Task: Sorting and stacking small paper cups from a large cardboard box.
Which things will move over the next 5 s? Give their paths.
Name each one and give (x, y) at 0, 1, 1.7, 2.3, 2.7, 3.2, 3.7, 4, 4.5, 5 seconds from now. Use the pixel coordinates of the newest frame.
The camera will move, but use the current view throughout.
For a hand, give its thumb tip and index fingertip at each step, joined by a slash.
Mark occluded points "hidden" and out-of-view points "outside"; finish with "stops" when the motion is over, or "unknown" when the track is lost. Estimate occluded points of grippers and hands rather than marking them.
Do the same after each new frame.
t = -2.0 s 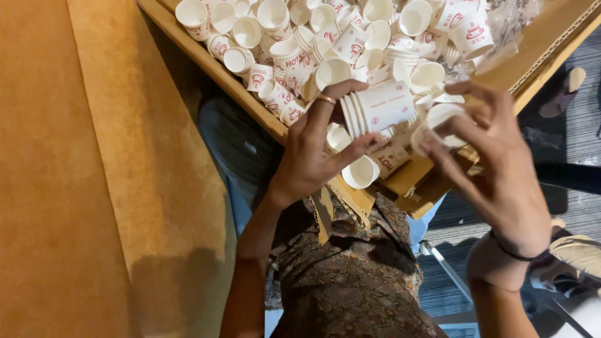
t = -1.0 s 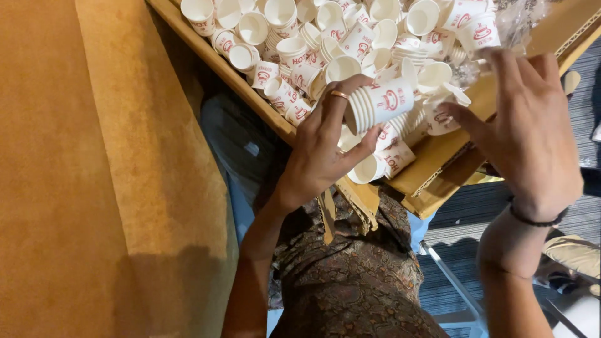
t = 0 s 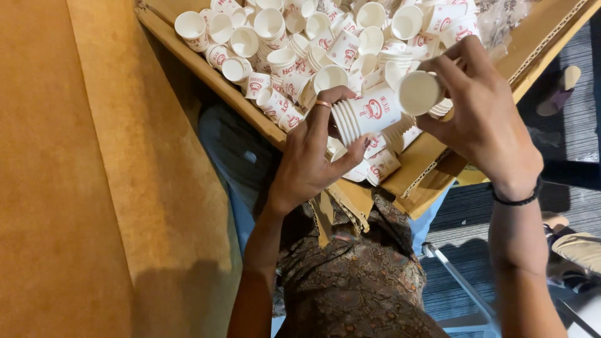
stack of white paper cups: (366, 115) (339, 92) (353, 100) (337, 78) (313, 77) (341, 104) (350, 105) (304, 102) (340, 106) (366, 119)
short stack of paper cups: hidden (399, 119) (517, 75) (391, 140) hidden hidden hidden hidden hidden hidden
white paper cup with red print: hidden hidden hidden hidden hidden (407, 124) (361, 72) (290, 69) (347, 69) hidden
left hand: (364, 138)/(348, 92) (348, 113)/(321, 76) (336, 123)/(345, 79) (308, 98)/(374, 79) (281, 75)/(328, 61) (320, 94)/(355, 79) (343, 102)/(353, 77) (265, 107)/(290, 82) (323, 97)/(348, 76) (342, 101)/(369, 64)
right hand: (416, 116)/(423, 68) (413, 127)/(425, 74) (565, 93)/(538, 77) (380, 171)/(397, 157) (364, 182)/(375, 149) (401, 150)/(415, 112) (377, 108)/(373, 70) (365, 137)/(329, 129) (398, 106)/(415, 61) (408, 66)/(359, 143)

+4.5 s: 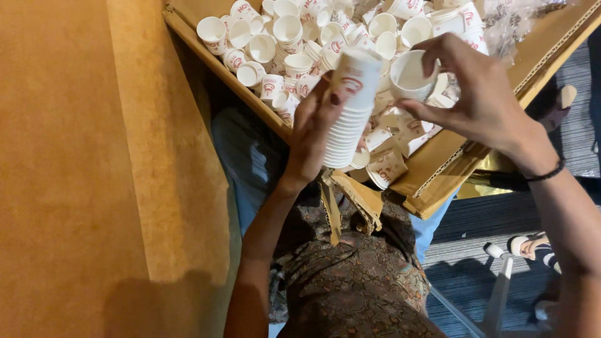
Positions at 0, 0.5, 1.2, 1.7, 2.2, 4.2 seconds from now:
stack of white paper cups: (349, 108) (374, 120) (373, 99) (383, 113) (375, 105) (369, 109)
white paper cup with red print: (413, 75) (417, 71) (397, 49) (418, 70) hidden hidden
white paper cup with red print: hidden hidden hidden (451, 15) (400, 58) (399, 59)
left hand: (335, 98)/(357, 81) (352, 103)/(377, 71) (349, 96)/(355, 57) (372, 106)/(383, 72) (373, 107)/(370, 48) (359, 99)/(360, 66)
right hand: (403, 111)/(420, 70) (415, 72)/(368, 141) (402, 107)/(399, 75) (475, 14)/(448, 6) (400, 97)/(404, 64) unknown

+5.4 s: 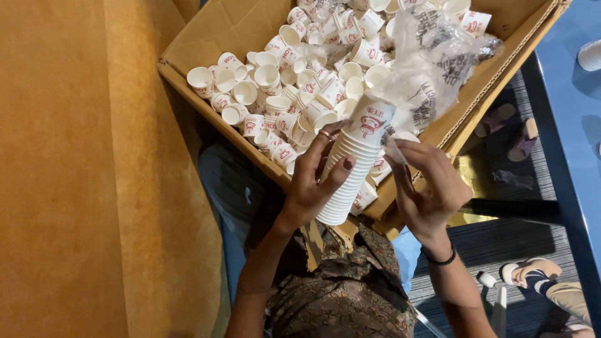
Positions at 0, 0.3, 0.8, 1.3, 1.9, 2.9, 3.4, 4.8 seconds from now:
stack of white paper cups: (354, 160) (341, 153) (335, 155) (363, 155) (365, 157) (368, 149) (373, 143) (444, 216)
clear plastic sleeve: (427, 70) (396, 72) (362, 70) (360, 73) (350, 91) (367, 146) (375, 148) (450, 211)
left hand: (352, 165)/(348, 123) (339, 159)/(331, 126) (315, 136)/(314, 124) (335, 145)/(338, 133) (345, 156)/(340, 142) (383, 248)/(378, 240) (379, 250)/(382, 239) unknown
right hand: (391, 157)/(395, 150) (343, 206)/(375, 160) (341, 218)/(340, 164) (349, 201)/(388, 138) (362, 196)/(388, 147) (367, 192)/(383, 150) (381, 176)/(398, 162) (435, 254)/(416, 187)

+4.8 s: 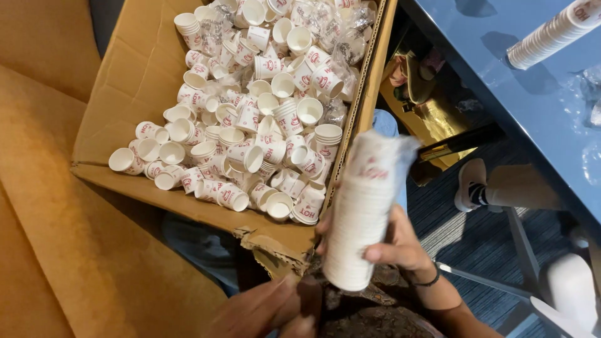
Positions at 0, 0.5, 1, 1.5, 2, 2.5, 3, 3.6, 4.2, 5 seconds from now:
stack of white paper cups: (364, 212) (554, 83) hidden hidden hidden hidden hidden hidden hidden hidden
clear plastic sleeve: (367, 205) (555, 82) hidden hidden hidden hidden hidden hidden hidden hidden
stack of white paper cups: (267, 131) (267, 131) (267, 131) (266, 163) (254, 169) (266, 171) (256, 172) (257, 175) (263, 174) (257, 179)
short stack of paper cups: (309, 205) (309, 205) (309, 205) (309, 205) (309, 205) (302, 212) (275, 179) (264, 177) hidden hidden
right hand: (366, 255)/(334, 194) (526, 95)/(588, 91) (377, 103)/(377, 89) (302, 151)/(304, 138) (276, 172)/(266, 148) (316, 202)/(283, 186) (283, 189)/(271, 160) (271, 190)/(254, 161) (260, 181)/(257, 150) (263, 152)/(247, 128)

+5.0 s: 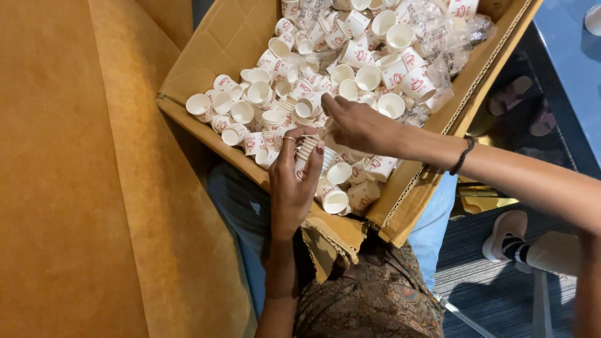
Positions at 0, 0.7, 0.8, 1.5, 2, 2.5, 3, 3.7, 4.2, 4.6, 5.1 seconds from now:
stack of white paper cups: (312, 157) (319, 163) (323, 157) (312, 155) (319, 151) (308, 154) (313, 144) (330, 158) (337, 174) (334, 161) (318, 147)
short stack of paper cups: hidden hidden hidden (324, 81) (328, 135) hidden hidden hidden hidden hidden hidden
left hand: (319, 146)/(313, 132) (339, 160)/(305, 116) (344, 158)/(306, 111) (326, 148)/(298, 116) (332, 153)/(315, 116) (316, 152)/(284, 110) (319, 140)/(307, 111) (340, 158)/(336, 119) (347, 181)/(349, 139) (346, 163)/(342, 118) (331, 149)/(315, 107)
right hand: (334, 134)/(326, 105) (318, 104)/(335, 135) (317, 99)/(328, 126) (335, 84)/(340, 85) (336, 151)/(325, 138) (344, 78)/(339, 39) (363, 68)/(361, 47) (360, 107)/(347, 101) (341, 145)/(334, 116) (336, 129)/(342, 118) (332, 156)/(308, 112)

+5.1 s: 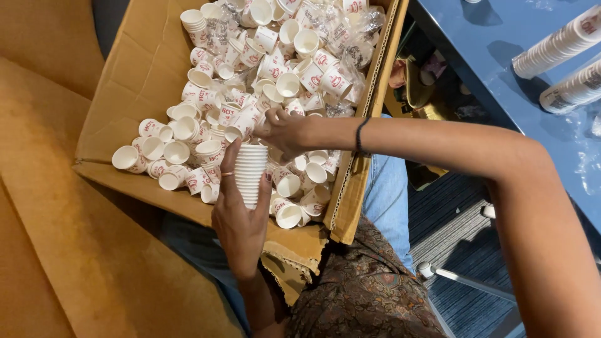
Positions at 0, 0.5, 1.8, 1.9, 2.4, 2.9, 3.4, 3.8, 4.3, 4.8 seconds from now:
stack of white paper cups: (249, 177) (256, 179) (259, 190) (254, 191) (263, 197) (258, 194) (261, 198) (224, 192) (254, 192) (254, 201)
white paper cup with red print: hidden hidden (253, 131) (253, 127) (258, 146) (254, 119) (245, 149) hidden hidden hidden
white paper cup with red print: hidden hidden hidden hidden hidden hidden hidden hidden (273, 91) (253, 146)
left hand: (264, 175)/(232, 139) (270, 178)/(242, 145) (277, 175)/(226, 133) (272, 178)/(225, 135) (286, 185)/(221, 139) (264, 179)/(244, 159) (257, 175)/(213, 136) (186, 187)/(165, 144) (241, 183)/(224, 140) (247, 183)/(223, 133)
right hand: (284, 169)/(248, 134) (274, 175)/(254, 170) (260, 156)/(244, 135) (264, 151)/(249, 133) (258, 176)/(247, 158) (259, 136)/(271, 112) (254, 150)/(250, 147) (283, 166)/(287, 152) (278, 86)/(262, 95) (261, 133)/(239, 136)

